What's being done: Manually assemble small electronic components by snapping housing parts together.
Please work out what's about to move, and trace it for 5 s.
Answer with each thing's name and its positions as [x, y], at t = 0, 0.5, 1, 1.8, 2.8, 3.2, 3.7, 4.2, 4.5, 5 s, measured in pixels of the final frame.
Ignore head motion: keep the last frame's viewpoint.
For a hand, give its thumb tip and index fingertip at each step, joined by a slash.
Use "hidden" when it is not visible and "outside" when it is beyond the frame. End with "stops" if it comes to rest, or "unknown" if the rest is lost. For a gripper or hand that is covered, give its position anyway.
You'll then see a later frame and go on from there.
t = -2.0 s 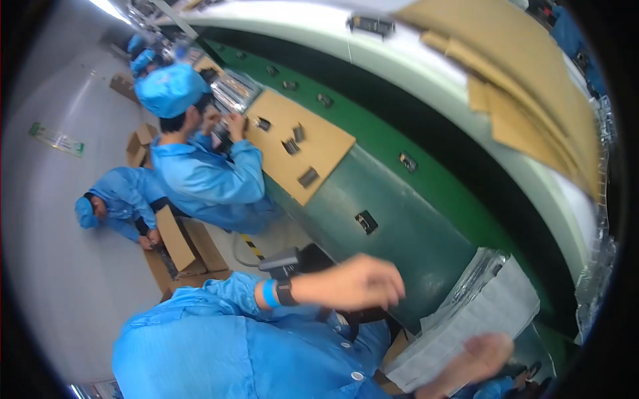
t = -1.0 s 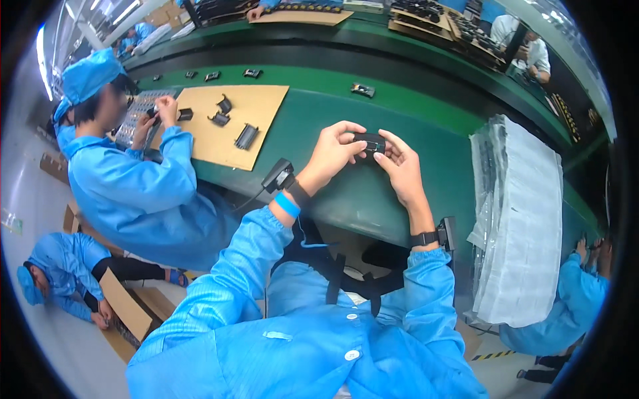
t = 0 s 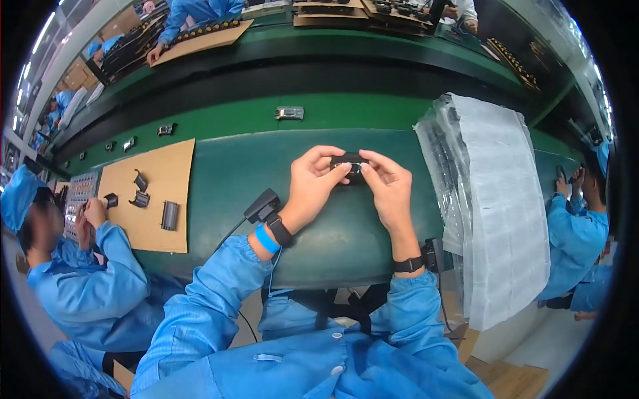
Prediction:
black housing with circuit board: [349, 167] [343, 166] [340, 163] [314, 147] [286, 145] [293, 144] [353, 166] [342, 167] [336, 167] [329, 159]
white foam sheet: [502, 204] [502, 204] [505, 198] [446, 363] [437, 318] [441, 312] [440, 315] [440, 315] [440, 315] hidden
gray cover with window: hidden hidden hidden [515, 233] [515, 233] [515, 233] [515, 233] [509, 213] [505, 202] [393, 174]
left hand: [347, 166]/[344, 152] [345, 171]/[336, 154] [341, 163]/[332, 149] [310, 147]/[304, 135] [292, 143]/[283, 133] [295, 145]/[285, 132] [348, 162]/[336, 146] [340, 159]/[332, 146] [341, 166]/[334, 154] [342, 155]/[331, 143]
right hand: [365, 166]/[362, 152] [352, 171]/[353, 158] [501, 238]/[517, 221] [453, 381]/[452, 382] [417, 270]/[418, 268] [412, 276]/[420, 273] [492, 333]/[496, 329] [495, 213]/[504, 213] [495, 207]/[502, 208] [421, 176]/[419, 161]

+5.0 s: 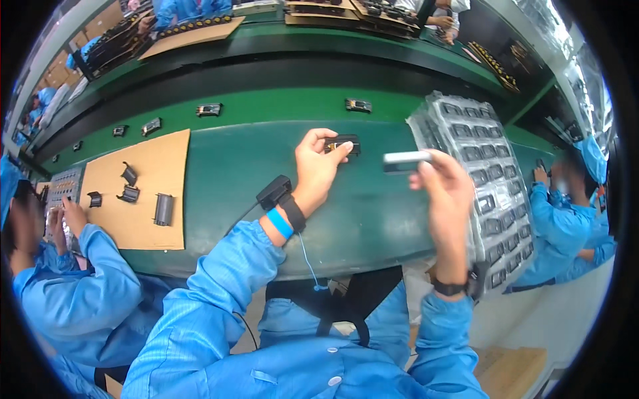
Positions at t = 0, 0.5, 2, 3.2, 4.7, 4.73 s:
black housing with circuit board: [342, 146] [332, 123] [346, 91] [390, 84] stops
gray cover with window: [406, 160] [336, 127] [347, 90] [390, 83] stops
black housing with circuit board: [358, 105] [358, 105] [358, 105] [331, 139] [317, 142] [313, 142]
left hand: [350, 145]/[338, 134] [326, 127]/[329, 119] [317, 130]/[304, 116] [328, 136]/[326, 125] [325, 141]/[318, 131] [322, 141]/[316, 130]
right hand: [430, 163]/[427, 150] [354, 128]/[348, 125] [355, 91]/[359, 88] [344, 138]/[341, 124] [484, 174]/[492, 163] [489, 169]/[498, 158]

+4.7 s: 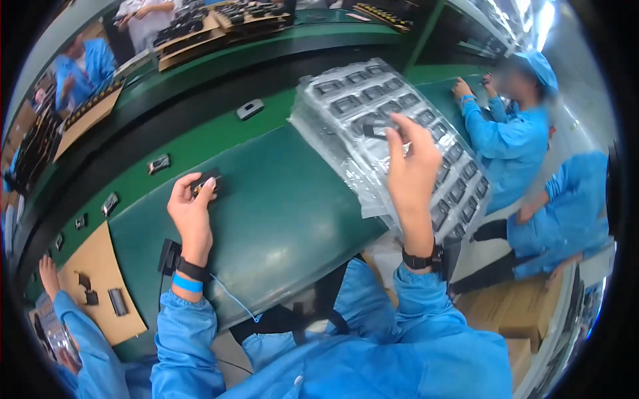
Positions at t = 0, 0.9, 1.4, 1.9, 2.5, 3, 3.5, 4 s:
black housing with circuit board: [207, 185] [235, 171] [236, 169] [239, 172] [274, 103] stops
gray cover with window: [380, 131] [239, 168] [238, 168] [240, 172] [274, 102] stops
black housing with circuit board: [159, 164] [159, 164] [159, 164] [159, 164] [219, 138] [247, 169] [246, 173] [223, 184]
left hand: [211, 183]/[202, 174] [209, 173]/[209, 160] [216, 176]/[213, 159] [213, 175]/[214, 164] [206, 172]/[197, 164] [216, 174]/[211, 165] [221, 176]/[215, 168] [210, 181]/[205, 172]
right hand: [391, 133]/[397, 117] [236, 162]/[236, 151] [235, 163]/[233, 152] [234, 168]/[226, 159] [200, 148]/[196, 133] [238, 172]/[228, 157] [236, 170]/[230, 159] [227, 175]/[220, 165]

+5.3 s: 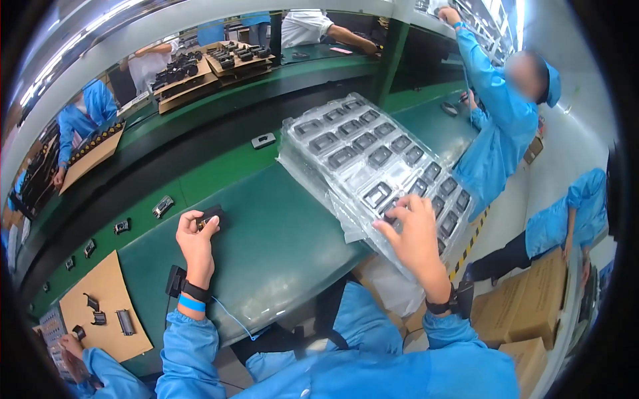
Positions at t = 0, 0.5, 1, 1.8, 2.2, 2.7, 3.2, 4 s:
black housing with circuit board: [209, 219] [205, 217] [193, 213] [197, 208] [196, 214] [238, 152] stops
gray cover with window: [394, 212] [365, 203] [201, 208] [201, 207] [199, 214] [239, 151] stops
black housing with circuit board: [163, 206] [163, 206] [163, 206] [163, 206] [163, 206] [163, 206] [188, 191] [205, 213]
left hand: [214, 218]/[203, 214] [219, 215]/[207, 210] [198, 209]/[200, 204] [205, 210]/[205, 201] [202, 211]/[204, 205] [210, 208]/[200, 197] [198, 213]/[185, 206] [209, 213]/[207, 207]
right hand: [381, 225]/[393, 217] [382, 200]/[383, 194] [219, 197]/[220, 197] [221, 201]/[216, 190] [222, 201]/[217, 197] [254, 141]/[251, 138] [193, 201]/[190, 185] [221, 206]/[215, 199]

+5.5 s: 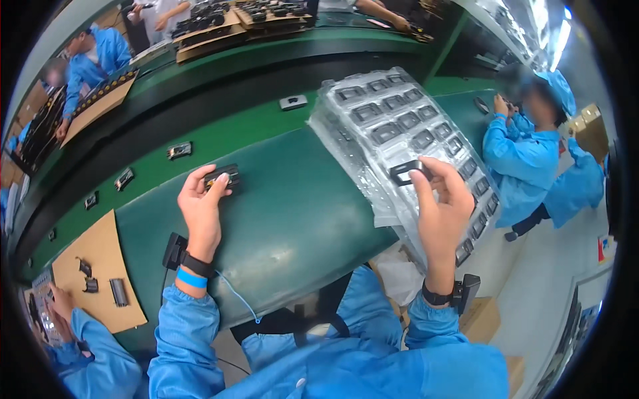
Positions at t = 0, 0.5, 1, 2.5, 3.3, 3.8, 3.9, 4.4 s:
black housing with circuit board: [222, 179] [170, 179] [186, 167] [200, 164] [204, 164] [221, 162] [216, 164] [196, 168]
gray cover with window: [409, 173] [227, 170] [232, 169] [231, 173] [225, 176] [233, 160] [239, 152] [247, 147]
left hand: [225, 175]/[218, 163] [202, 168]/[212, 159] [216, 170]/[218, 158] [226, 172]/[217, 158] [225, 176]/[213, 162] [214, 176]/[204, 163] [215, 177]/[206, 163] [222, 171]/[215, 159]
right hand: [407, 177]/[413, 160] [242, 157]/[238, 154] [246, 160]/[243, 155] [244, 165]/[243, 166] [236, 173]/[239, 169] [244, 156]/[239, 159] [252, 149]/[248, 145] [264, 140]/[258, 128]

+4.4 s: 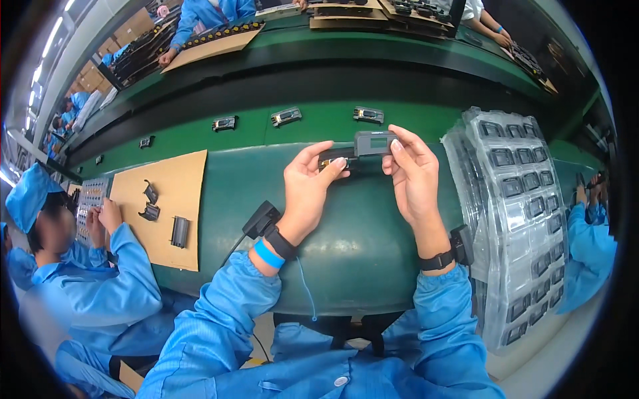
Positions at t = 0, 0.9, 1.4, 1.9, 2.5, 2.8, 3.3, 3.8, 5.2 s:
black housing with circuit board: [336, 159] [336, 159] [325, 160] [342, 159] [333, 160] [338, 160] [347, 161] [348, 167] [409, 97]
gray cover with window: [374, 144] [381, 143] [384, 142] [376, 140] [359, 152] [353, 154] [348, 163] [348, 166] [409, 96]
black housing with circuit board: [368, 115] [368, 115] [368, 115] [368, 115] [368, 115] [368, 115] [368, 115] [368, 115] [342, 160]
left hand: [340, 158]/[335, 142] [349, 164]/[330, 142] [319, 159]/[313, 142] [333, 162]/[326, 145] [336, 159]/[332, 145] [324, 152]/[329, 145] [334, 156]/[338, 145] [343, 164]/[345, 151] [339, 156]/[339, 144]
right hand: [395, 144]/[391, 127] [399, 142]/[397, 133] [381, 137]/[378, 130] [385, 144]/[382, 134] [380, 155]/[377, 143] [376, 156]/[373, 144] [367, 162]/[367, 150] [365, 165]/[363, 150] [346, 170]/[347, 135]

